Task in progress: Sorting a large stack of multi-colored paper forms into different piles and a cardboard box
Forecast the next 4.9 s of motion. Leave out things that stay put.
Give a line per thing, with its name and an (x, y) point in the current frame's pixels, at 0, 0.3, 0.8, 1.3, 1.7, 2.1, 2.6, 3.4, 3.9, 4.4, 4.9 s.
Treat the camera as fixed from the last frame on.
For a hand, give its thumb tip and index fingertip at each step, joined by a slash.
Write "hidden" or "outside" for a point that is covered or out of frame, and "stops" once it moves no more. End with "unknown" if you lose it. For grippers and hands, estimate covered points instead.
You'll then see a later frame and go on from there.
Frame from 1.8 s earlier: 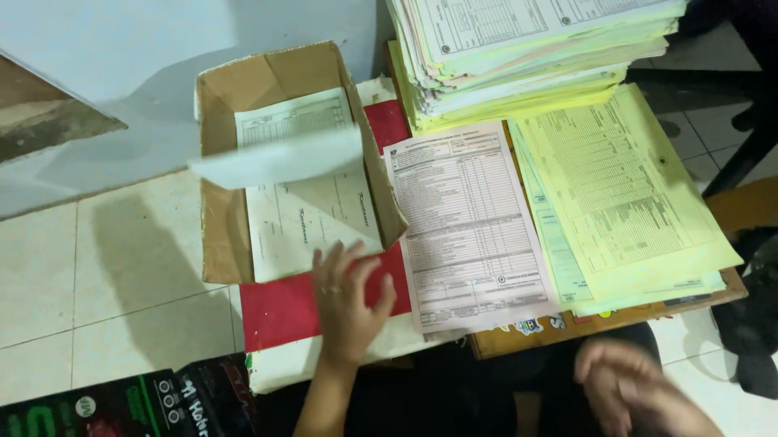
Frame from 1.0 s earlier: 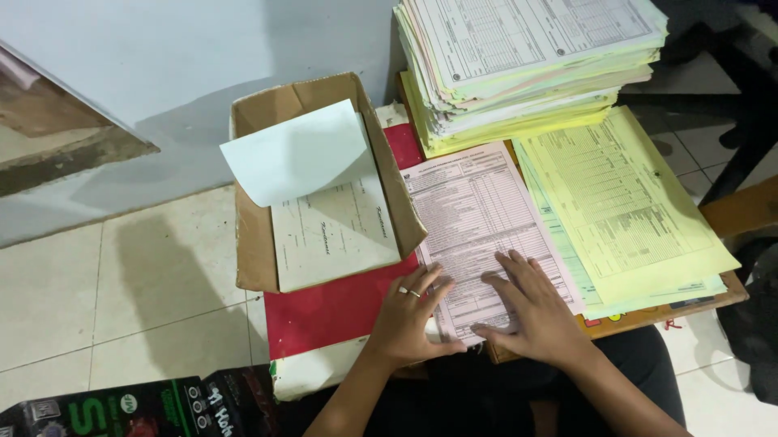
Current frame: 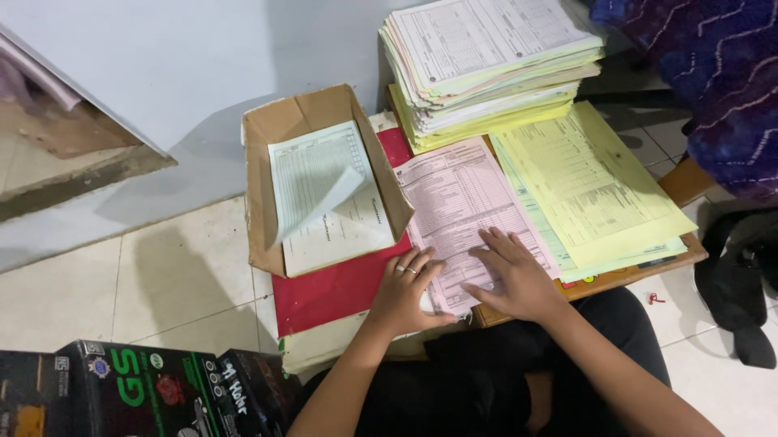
white printed form: (489, 35) (489, 35) (489, 35) (478, 17) outside (485, 16) (503, 127) (499, 211) (327, 184) (328, 185) (330, 193)
pink sheet with faint print: hidden hidden hidden hidden (438, 36) (482, 40) stops
left hand: (456, 322)/(444, 264) (454, 315)/(440, 259) (431, 278)/(421, 259) (430, 279)/(422, 262) (429, 279)/(421, 264) (476, 253)/(465, 231) (415, 184)/(465, 177) (446, 223)/(450, 202) (298, 204)/(277, 180) (341, 216)/(318, 199) (344, 215)/(313, 198)
right hand: (465, 290)/(469, 253) (467, 286)/(470, 251) (463, 101)/(450, 66) (467, 77)/(472, 74) (470, 32)/(488, 40) (492, 38)/(480, 39) (544, 191)/(526, 181) (566, 240)/(560, 233) (362, 220)/(357, 202) (340, 287)/(325, 253) (450, 114)/(438, 71)

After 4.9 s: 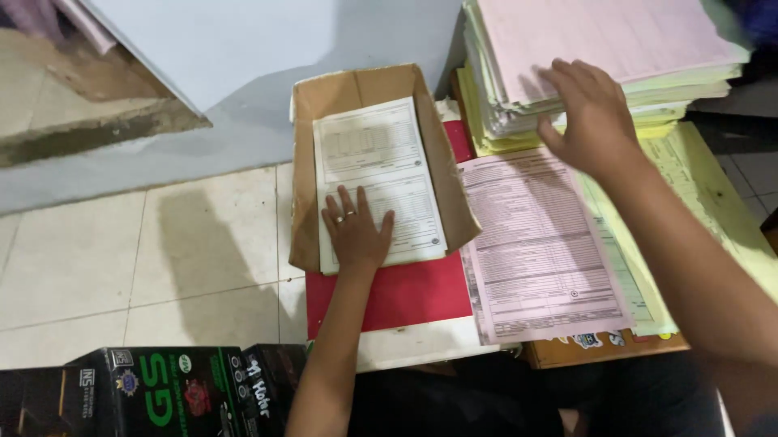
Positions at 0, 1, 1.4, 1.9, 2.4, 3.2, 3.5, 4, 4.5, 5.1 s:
pink sheet with faint print: (602, 39) (615, 30) (619, 25) outside outside (605, 291) (619, 292) (596, 270) (605, 244) (609, 238)
left hand: (391, 213)/(357, 188) (396, 218)/(369, 194) (390, 221)/(365, 196) (400, 221)/(368, 198) (719, 428)/(712, 359) (511, 223)/(485, 183) (519, 242)/(505, 195) (504, 325)/(469, 271) (516, 323)/(476, 261) (520, 339)/(483, 263)
right hand: (543, 122)/(540, 68) (573, 84)/(565, 84) (570, 87)/(565, 86) outside outside (631, 278)/(633, 258) (604, 263)/(600, 243) (573, 340)/(585, 296) (564, 305)/(570, 266) (563, 300)/(568, 263)

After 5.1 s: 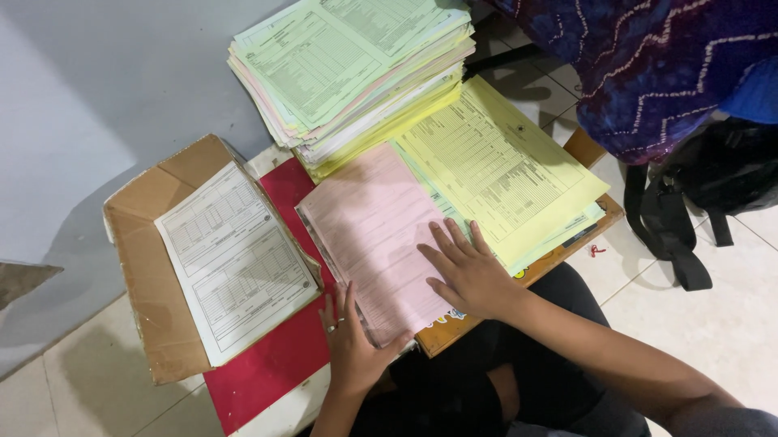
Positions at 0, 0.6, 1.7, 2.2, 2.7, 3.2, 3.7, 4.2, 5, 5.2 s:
pink sheet with faint print: (379, 240) (384, 225) stops
green printed form: (346, 46) (346, 46) (381, 102) (498, 321) (495, 232) (495, 180) (490, 178) (498, 184) (544, 122) (532, 149)
bundle of yellow and green forms: (501, 172) (501, 172) (501, 172) (501, 172) (501, 172) (501, 172) (501, 172) (501, 172) (551, 136) (541, 158)
left hand: (412, 334)/(349, 284) (367, 167)/(365, 132) (342, 190)/(350, 168) (374, 293)/(400, 298) (413, 204)/(421, 192) (478, 231)/(447, 185) (492, 227)/(434, 186) (479, 225)/(433, 189) (432, 164)/(416, 152) (442, 162)/(439, 143)
right hand: (430, 282)/(422, 247) (421, 284)/(419, 243) (433, 268)/(427, 234) (579, 170)/(493, 203) (508, 195)/(507, 180) (505, 135)/(521, 106) (514, 153)/(523, 131) (534, 164)/(532, 150) (566, 103)/(563, 88) (557, 89)/(564, 39)

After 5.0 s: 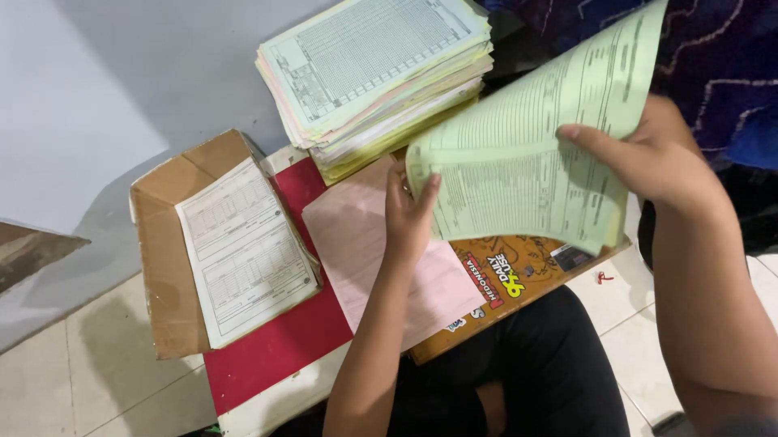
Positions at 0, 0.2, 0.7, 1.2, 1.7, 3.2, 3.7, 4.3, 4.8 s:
green printed form: (535, 152) (525, 176) (494, 194) (520, 201) (539, 200) (548, 188) (516, 199) (526, 198) (515, 199)
bundle of yellow and green forms: (547, 164) (534, 184) (500, 196) (516, 202) (537, 199) (547, 177) (518, 193) (513, 211) (522, 196)
left hand: (436, 178)/(423, 165) (445, 177)/(447, 157) (442, 201)/(413, 198) (463, 283)/(435, 238) (431, 201)/(399, 164) (434, 160)/(429, 140) (422, 163)/(425, 137) (460, 172)/(453, 133) (471, 196)/(447, 157)
right hand: (569, 131)/(569, 116) (562, 117)/(574, 69) (561, 216)/(560, 205) (561, 235)/(569, 227) (582, 244)/(584, 221) (593, 245)/(595, 225) (567, 254)/(571, 241) (563, 262)/(571, 248) (569, 255)/(580, 241)

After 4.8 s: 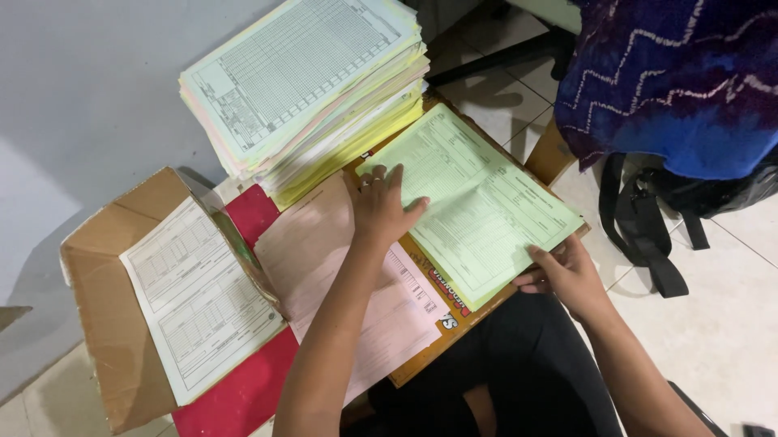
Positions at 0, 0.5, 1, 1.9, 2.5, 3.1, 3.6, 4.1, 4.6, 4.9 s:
green printed form: (472, 200) (466, 203) (463, 212) (472, 199) (459, 200) (460, 201) (456, 200) (457, 202) (462, 208) (462, 208)
bundle of yellow and green forms: (469, 206) (464, 208) (371, 183) (371, 183) (371, 183) hidden hidden hidden hidden hidden
left hand: (428, 203)/(398, 166) (444, 230)/(400, 169) (454, 280)/(421, 217) (453, 266)/(410, 210) (422, 218)/(383, 208) (396, 202)/(410, 175) (406, 197)/(370, 174) (407, 194)/(366, 170) (385, 221)/(366, 182) (387, 218)/(372, 182)
right hand: (532, 250)/(541, 234) (541, 244)/(580, 208) (487, 273)/(480, 243) (508, 244)/(517, 197) (501, 257)/(512, 199) (500, 256)/(509, 201) (502, 257)/(510, 203) (500, 265)/(500, 213) (505, 252)/(514, 196) (504, 252)/(512, 198)

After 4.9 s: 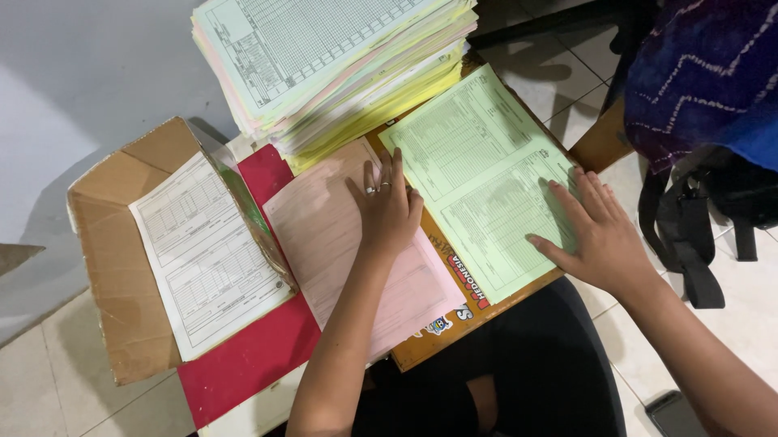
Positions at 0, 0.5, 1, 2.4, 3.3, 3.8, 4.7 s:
light blue printed form: (322, 39) (322, 39) (322, 39) (322, 39) (322, 39) (320, 17) (426, 89)
left hand: (409, 193)/(397, 152) (398, 256)/(384, 214) (363, 329)/(317, 294) (308, 326)/(293, 306) (266, 307)/(253, 288) (267, 307)/(252, 287) (319, 329)/(314, 308)
right hand: (534, 243)/(552, 185) (520, 255)/(530, 207) (414, 310)/(410, 261) (401, 280)/(394, 232) (329, 101)/(319, 92) (337, 74)/(343, 64) (546, 141)/(551, 129)

